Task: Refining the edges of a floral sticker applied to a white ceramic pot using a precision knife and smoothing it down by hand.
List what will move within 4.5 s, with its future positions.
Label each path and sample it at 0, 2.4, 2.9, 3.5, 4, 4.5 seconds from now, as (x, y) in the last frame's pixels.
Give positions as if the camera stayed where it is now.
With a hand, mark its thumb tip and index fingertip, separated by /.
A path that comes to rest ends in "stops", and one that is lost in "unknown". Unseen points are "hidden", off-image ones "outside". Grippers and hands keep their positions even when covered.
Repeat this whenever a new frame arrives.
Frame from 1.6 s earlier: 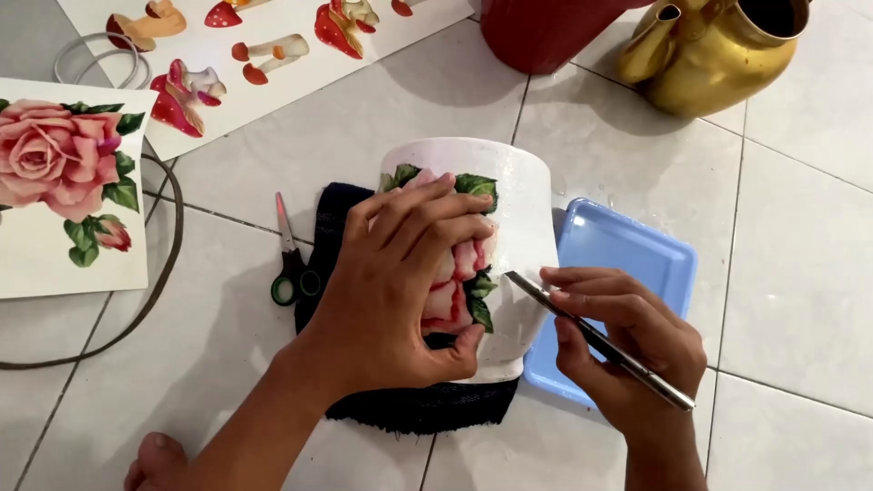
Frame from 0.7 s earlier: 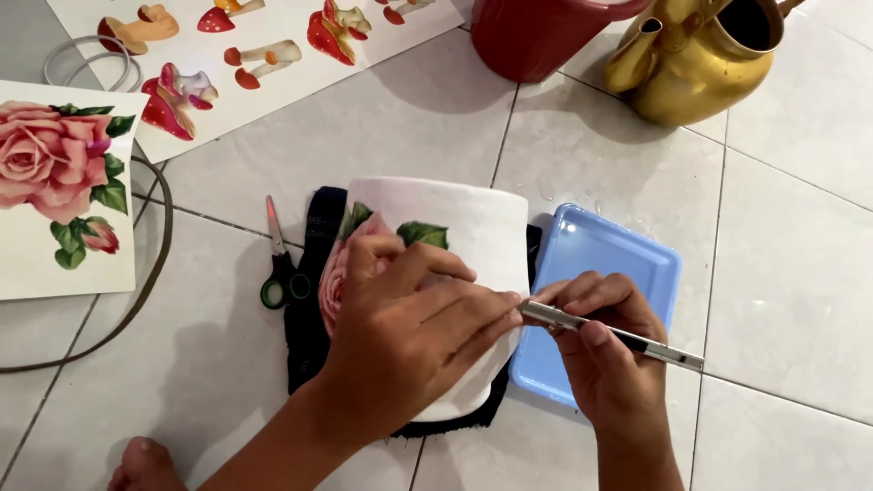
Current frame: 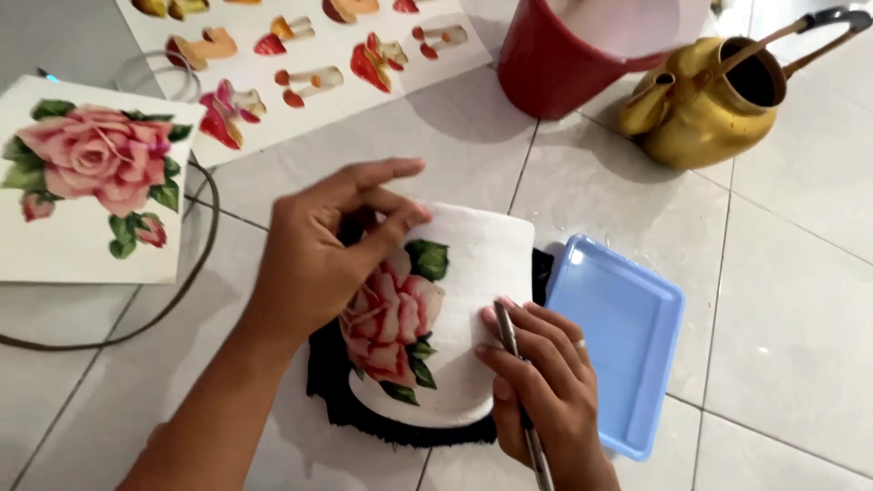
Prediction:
white ceramic pot with rose sticker: (436, 314) hidden (454, 262) (473, 294) (464, 295) (460, 301)
silver precision knife: (522, 398) hidden (564, 305) (602, 339) (587, 360) (622, 306)
left hand: (416, 225)/(423, 176) (480, 175)/(495, 134) (475, 284)/(505, 256) (498, 341)/(514, 251) (497, 333)/(508, 235) (495, 332)/(501, 255)

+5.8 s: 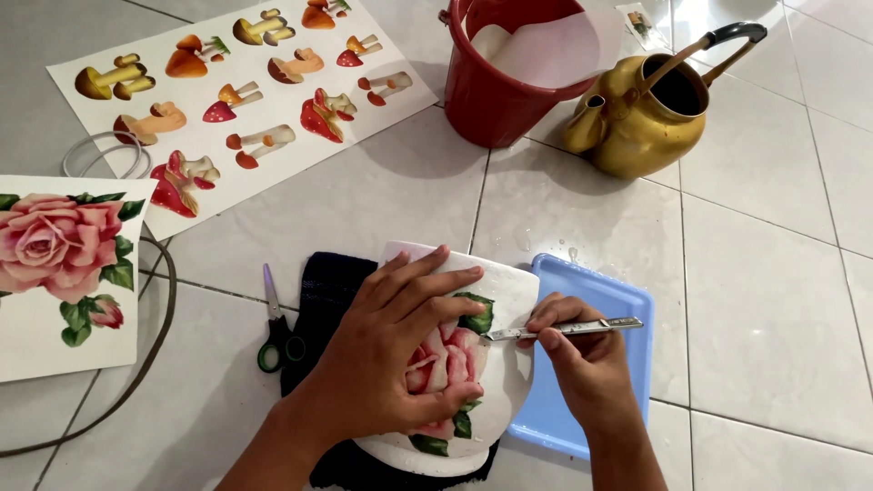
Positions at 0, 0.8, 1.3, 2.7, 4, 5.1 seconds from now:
silver precision knife: (566, 329) (567, 324) (567, 325) (560, 375) (519, 376) (512, 402)
left hand: (479, 392)/(482, 314) (474, 394)/(480, 317) (473, 392)/(480, 319) (465, 382)/(463, 327) (473, 374)/(468, 287) (471, 373)/(462, 286)
right hand: (540, 332)/(536, 328) (549, 328)/(543, 325) (546, 330)/(542, 328) (529, 358)/(546, 332) (492, 366)/(499, 329) (483, 389)/(492, 354)

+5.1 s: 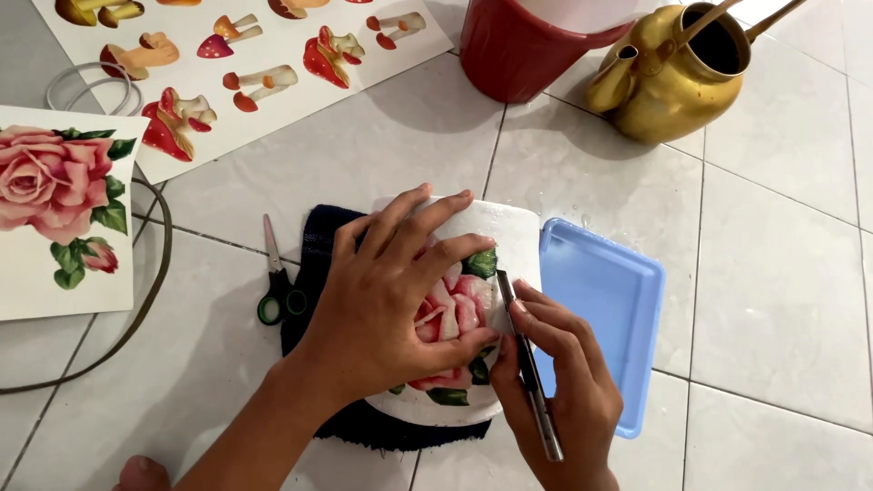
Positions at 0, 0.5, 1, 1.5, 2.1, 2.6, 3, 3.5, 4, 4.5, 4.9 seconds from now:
silver precision knife: (529, 366) (547, 373) (562, 357) (579, 343) (568, 339) (528, 330) (531, 352) (559, 327) (561, 325) (564, 299) (571, 286)
left hand: (487, 334)/(484, 242) (488, 336)/(484, 241) (481, 343)/(483, 254) (477, 345)/(483, 254) (469, 346)/(482, 253) (478, 348)/(484, 244) (472, 348)/(476, 244) (471, 347)/(482, 247) (474, 350)/(484, 247) (476, 347)/(489, 250) (508, 230)/(514, 171)
right hand: (498, 351)/(512, 315) (516, 355)/(539, 320) (521, 346)/(541, 317) (546, 330)/(563, 298) (536, 325)/(561, 299) (502, 319)/(520, 289) (501, 335)/(522, 312) (529, 305)/(553, 287) (529, 302)/(546, 287) (532, 286)/(544, 261) (545, 279)/(544, 252)

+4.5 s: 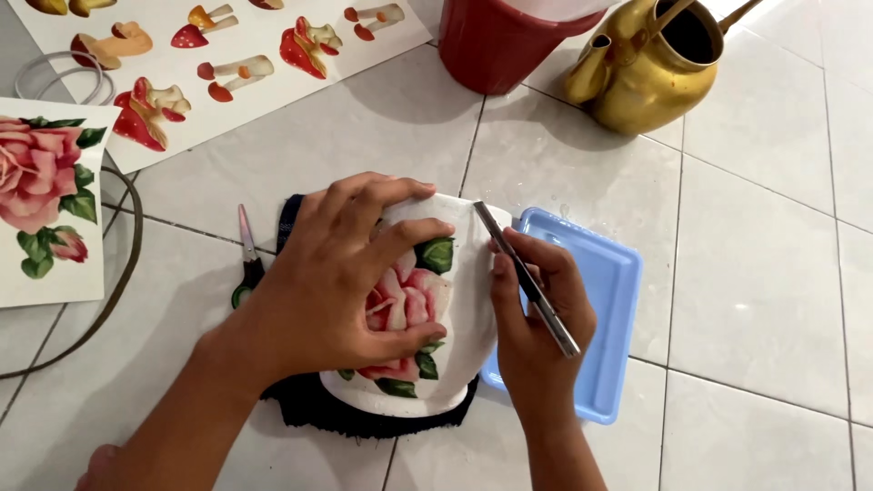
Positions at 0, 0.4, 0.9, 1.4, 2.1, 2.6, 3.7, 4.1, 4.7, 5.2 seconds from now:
white ceramic pot with rose sticker: (412, 303) (408, 303) (415, 300) (415, 300) (415, 300) (416, 305) (434, 306) stops
silver precision knife: (527, 278) (533, 265) (585, 279) (685, 292) (668, 290) (622, 287) (569, 251) (568, 251) (569, 261) (563, 274)
small scrap of clear sticker film: hidden hidden (486, 157) outside hidden hidden hidden hidden hidden hidden
left hand: (439, 328)/(447, 228) (469, 209)/(475, 151) (478, 147)/(477, 151) outside (456, 158)/(459, 109) (486, 310)/(463, 193) (444, 377)/(449, 216) (443, 370)/(449, 230) stops
right hand: (495, 266)/(506, 241) (506, 258)/(507, 232) (583, 268)/(561, 238) (692, 276)/(660, 249) (665, 273)/(640, 251) (603, 267)/(607, 257) (531, 248)/(541, 243) (537, 246)/(543, 247) (538, 253)/(547, 254) (539, 264)/(544, 263)

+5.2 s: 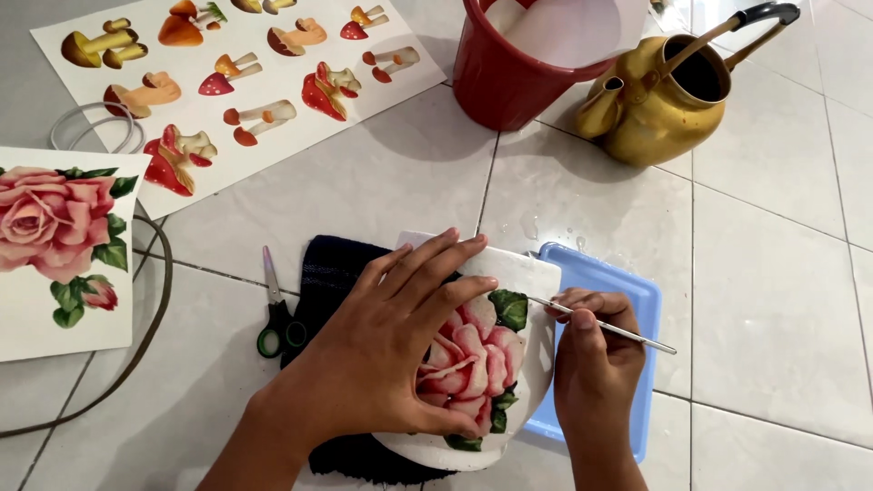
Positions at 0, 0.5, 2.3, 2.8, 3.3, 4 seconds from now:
white ceramic pot with rose sticker: (464, 352) (465, 351) (498, 306) (478, 297) (464, 291) (480, 341)
silver precision knife: (602, 325) (603, 317) hidden hidden (577, 276) (563, 352)
left hand: (482, 431)/(491, 283) (482, 427)/(494, 278) (454, 361)/(499, 288) (464, 257)/(473, 236) (453, 295)/(466, 249) (488, 399)/(526, 260)

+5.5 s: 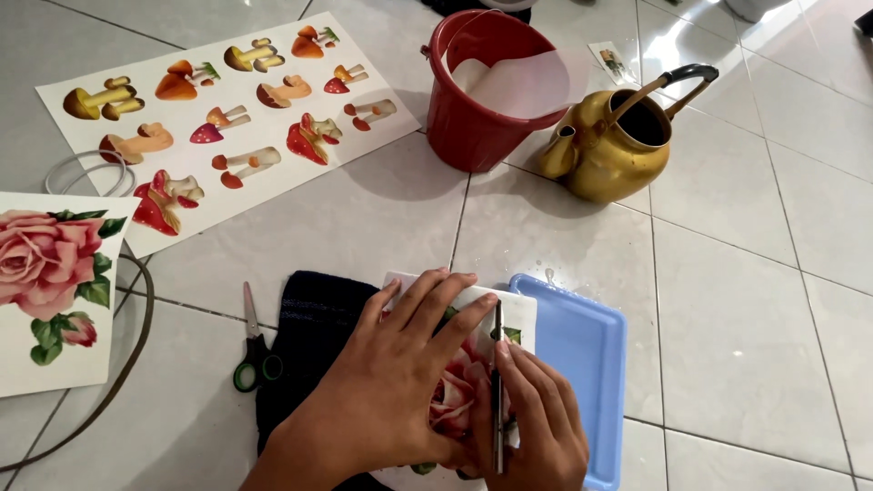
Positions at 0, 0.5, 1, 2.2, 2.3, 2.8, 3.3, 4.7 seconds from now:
silver precision knife: (498, 386) (497, 402) (493, 414) (596, 357) (602, 336) (578, 296) (571, 297) (570, 319)
right hand: (481, 390)/(499, 350) (476, 414)/(493, 366) (476, 423)/(489, 380) (583, 359)/(578, 333) (599, 341)/(585, 319) (560, 297)/(561, 297) (542, 305)/(542, 299) (564, 312)/(560, 316)

